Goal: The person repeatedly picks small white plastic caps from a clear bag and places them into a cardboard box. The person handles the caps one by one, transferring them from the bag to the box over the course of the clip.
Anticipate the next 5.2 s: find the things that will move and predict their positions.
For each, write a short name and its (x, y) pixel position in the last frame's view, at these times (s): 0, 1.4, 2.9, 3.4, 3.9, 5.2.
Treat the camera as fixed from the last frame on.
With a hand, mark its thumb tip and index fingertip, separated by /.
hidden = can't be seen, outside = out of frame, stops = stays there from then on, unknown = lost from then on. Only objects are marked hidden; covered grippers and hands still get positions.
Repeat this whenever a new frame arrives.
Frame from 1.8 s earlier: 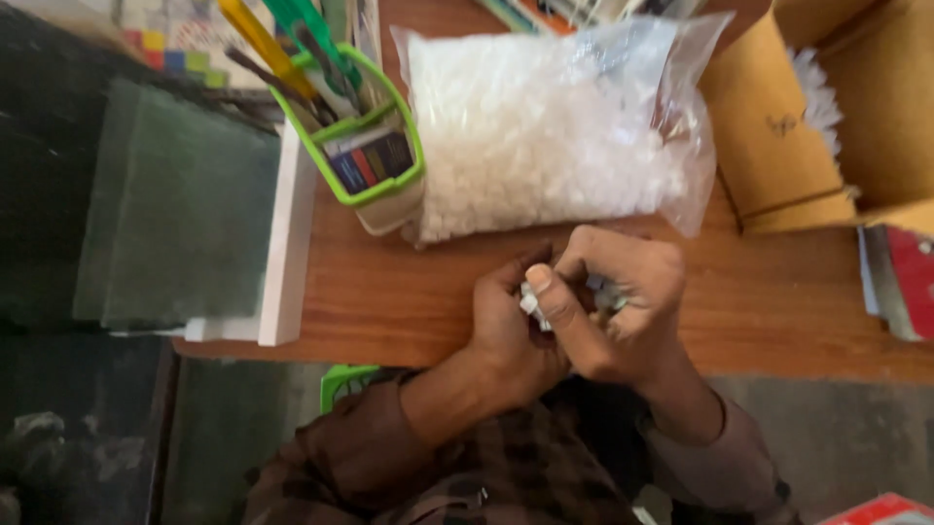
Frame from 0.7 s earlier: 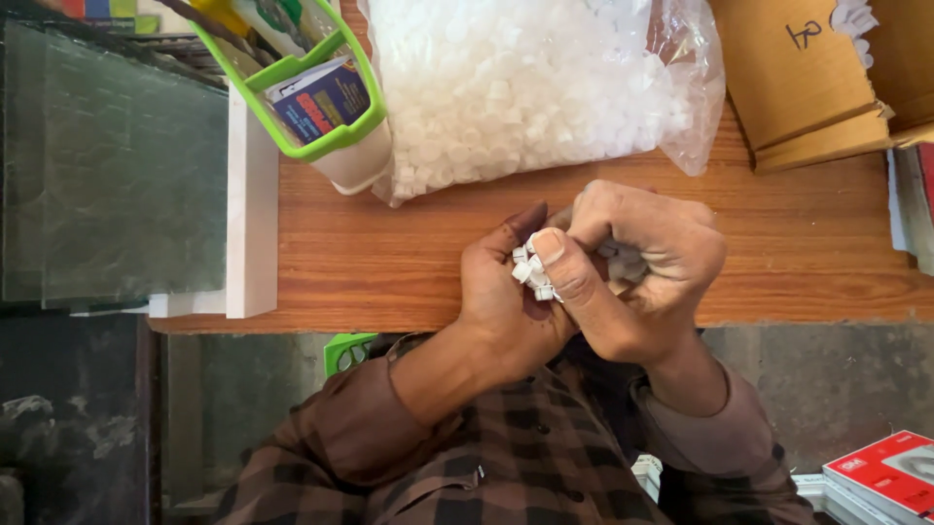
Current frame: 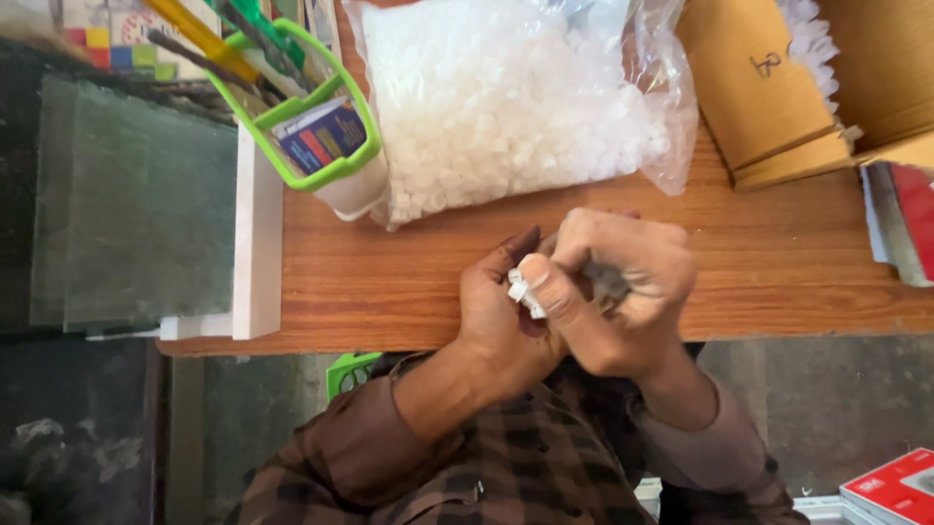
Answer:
bunch of white plastic caps: (525, 292) (532, 272) (534, 264) (543, 266) (540, 252) (518, 262)
bunch of white plastic caps: (606, 281) (704, 275) (723, 202) (666, 212) (604, 278) hidden
left hand: (530, 223)/(582, 226) (524, 214)/(586, 198) (522, 203)/(587, 188) (529, 207)/(595, 195) (529, 205)/(597, 180) (506, 190)/(535, 186)
right hand: (532, 260)/(559, 286) (651, 269)/(667, 272) (713, 159)/(684, 161) (672, 190)/(631, 199) (525, 276)/(540, 204) (545, 214)/(520, 216)

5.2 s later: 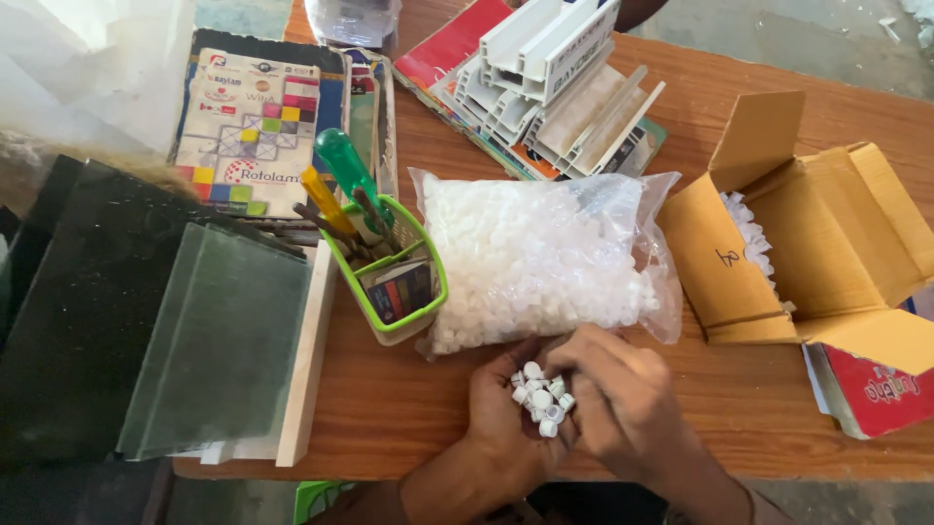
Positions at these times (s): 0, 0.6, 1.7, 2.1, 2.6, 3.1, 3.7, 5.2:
bunch of white plastic caps: (541, 398) (497, 392) (456, 401) hidden hidden hidden (561, 341) hidden
left hand: (530, 331)/(560, 333) (487, 338)/(543, 317) (460, 334)/(496, 334) (444, 355)/(506, 342) (439, 341)/(506, 328) (443, 351)/(526, 329) (578, 256)/(567, 308) (537, 343)/(578, 391)
right hand: (584, 369)/(561, 367) (525, 373)/(477, 338) (462, 380)/(445, 356) (376, 447)/(383, 369) (425, 413)/(445, 391) (481, 381)/(498, 352) (859, 365)/(869, 343) (574, 249)/(580, 198)

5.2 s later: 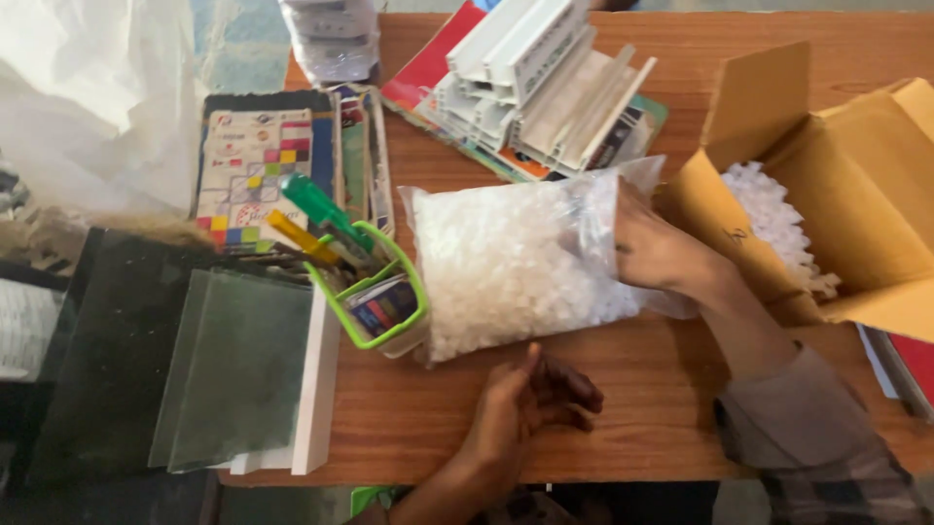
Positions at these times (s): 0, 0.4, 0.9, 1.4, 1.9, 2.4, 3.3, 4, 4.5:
handful of white plastic caps: hidden hidden hidden (573, 206) (577, 201) (675, 220) (672, 353) (709, 367) (707, 352)
left hand: (529, 345)/(576, 390) (545, 340)/(582, 376) (537, 340)/(580, 365) (536, 346)/(584, 369) (534, 353)/(584, 376) (542, 352)/(586, 378) (547, 334)/(609, 346) (545, 330)/(617, 337) (511, 338)/(569, 345)
right hand: (568, 245)/(570, 193) (542, 245)/(558, 206) (547, 247)/(558, 205) (559, 176)/(547, 183) (571, 180)/(556, 186) (658, 172)/(659, 209) (681, 299)/(636, 326) (746, 332)/(694, 381) (683, 324)/(692, 347)

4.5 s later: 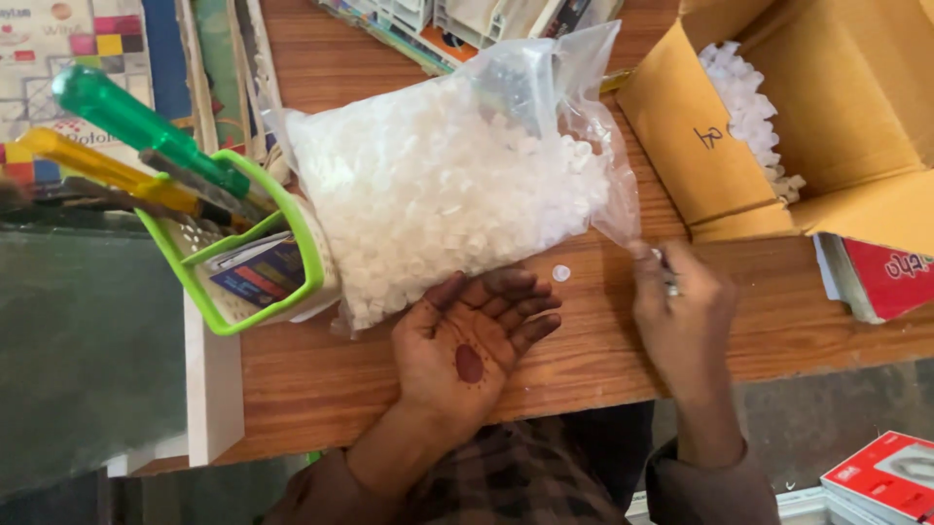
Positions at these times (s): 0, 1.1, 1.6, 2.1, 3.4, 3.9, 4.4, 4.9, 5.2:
left hand: (449, 277)/(516, 281) (528, 316)/(594, 351) (544, 320)/(617, 336) (463, 283)/(524, 282) (469, 278)/(531, 273) (468, 279)/(524, 275) (471, 276)/(535, 267) (467, 275)/(518, 273) (473, 273)/(528, 269)
right hand: (644, 246)/(652, 270) (672, 259)/(671, 254) (594, 406)/(601, 367) (641, 359)/(678, 330) (541, 382)/(575, 334) (619, 311)/(633, 292) (495, 382)/(504, 360) (639, 315)/(673, 281) (622, 307)/(632, 290)

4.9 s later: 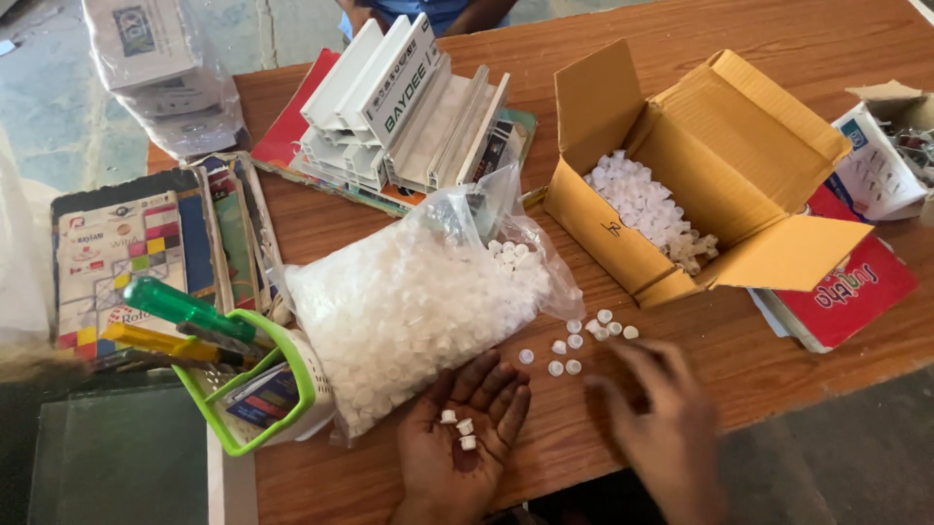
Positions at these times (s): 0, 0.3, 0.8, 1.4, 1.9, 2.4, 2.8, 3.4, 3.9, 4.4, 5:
right hand: (595, 382)/(614, 347) (581, 378)/(585, 360) (562, 387)/(563, 369) (475, 457)/(468, 444) (509, 445)/(519, 433) (658, 383)/(678, 382) (577, 366)/(581, 330) (590, 367)/(607, 360) (506, 445)/(513, 438) (485, 441)/(485, 421) (633, 336)/(628, 319)

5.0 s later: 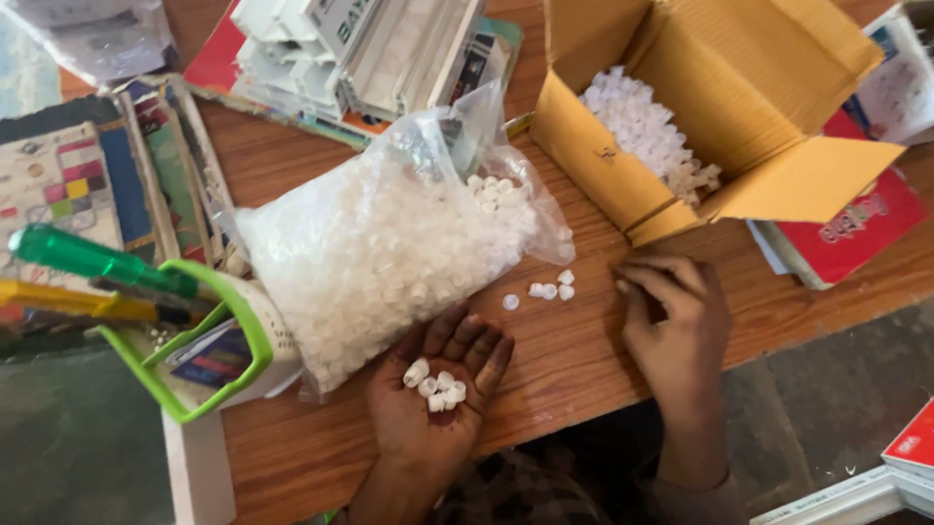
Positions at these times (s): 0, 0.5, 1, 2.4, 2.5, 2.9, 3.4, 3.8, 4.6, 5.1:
small cluster of white plastic caps: (436, 386) (422, 379) (434, 385) (438, 384) (439, 385) (423, 378) (383, 404) (381, 408) (420, 393) (400, 402)
left hand: (415, 324)/(456, 309) (411, 328)/(461, 308) (413, 328)/(456, 310) (415, 326)/(458, 312) (413, 328)/(459, 314) (407, 328)/(459, 311) (362, 351)/(402, 329) (354, 353)/(395, 333) (391, 340)/(438, 320) (371, 347)/(412, 325)
right hand: (626, 277)/(622, 260) (443, 417)/(441, 398) (515, 314)/(509, 286) (562, 303)/(562, 287) (565, 303)/(565, 285) (441, 420)/(434, 406) (510, 298)/(515, 276) (493, 321)/(487, 309) (483, 403)/(473, 400) (479, 430)/(486, 426)

